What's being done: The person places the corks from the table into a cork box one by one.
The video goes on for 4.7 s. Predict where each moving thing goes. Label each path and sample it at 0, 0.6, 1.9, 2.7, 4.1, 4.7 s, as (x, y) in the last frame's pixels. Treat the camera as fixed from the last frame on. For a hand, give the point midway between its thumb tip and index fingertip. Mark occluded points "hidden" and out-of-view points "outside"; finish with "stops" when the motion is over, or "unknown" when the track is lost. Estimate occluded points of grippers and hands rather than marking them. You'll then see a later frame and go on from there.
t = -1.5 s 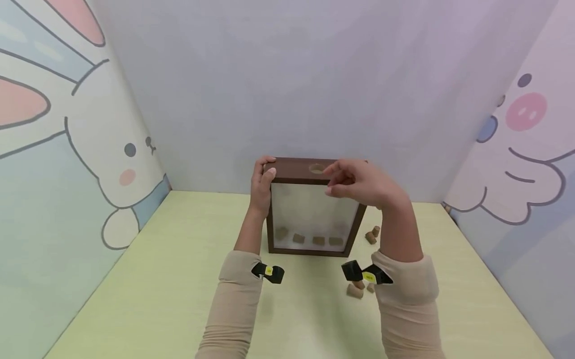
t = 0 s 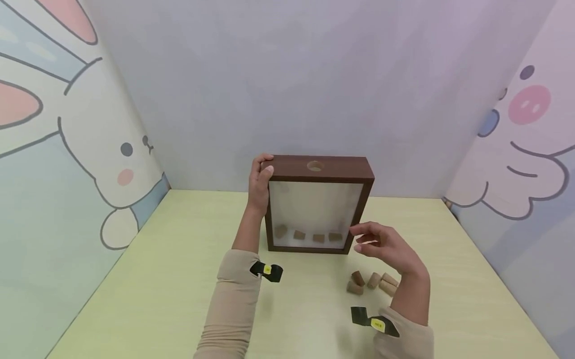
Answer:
right hand: (356, 243) (377, 252) (385, 222) (380, 229) (388, 220) (380, 218)

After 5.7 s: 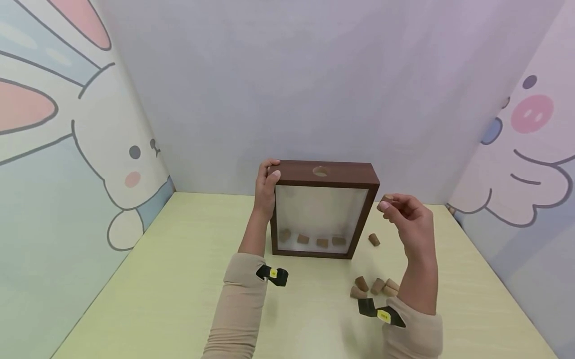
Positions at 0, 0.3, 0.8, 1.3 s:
brown cork: (385, 204) (384, 194) (376, 177) (366, 161)
right hand: (389, 204) (389, 194) (382, 180) (370, 164)

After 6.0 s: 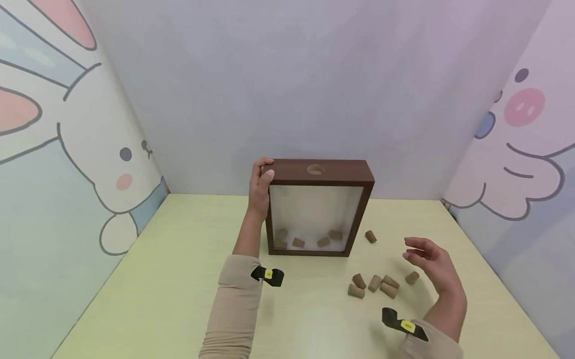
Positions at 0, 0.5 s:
right hand: (409, 250) (416, 266)

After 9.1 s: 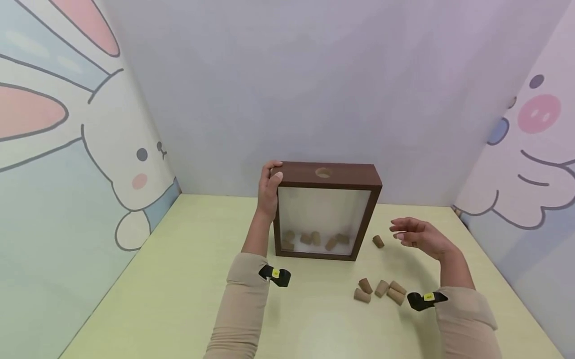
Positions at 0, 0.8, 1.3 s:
right hand: (400, 231) (393, 238) (388, 239)

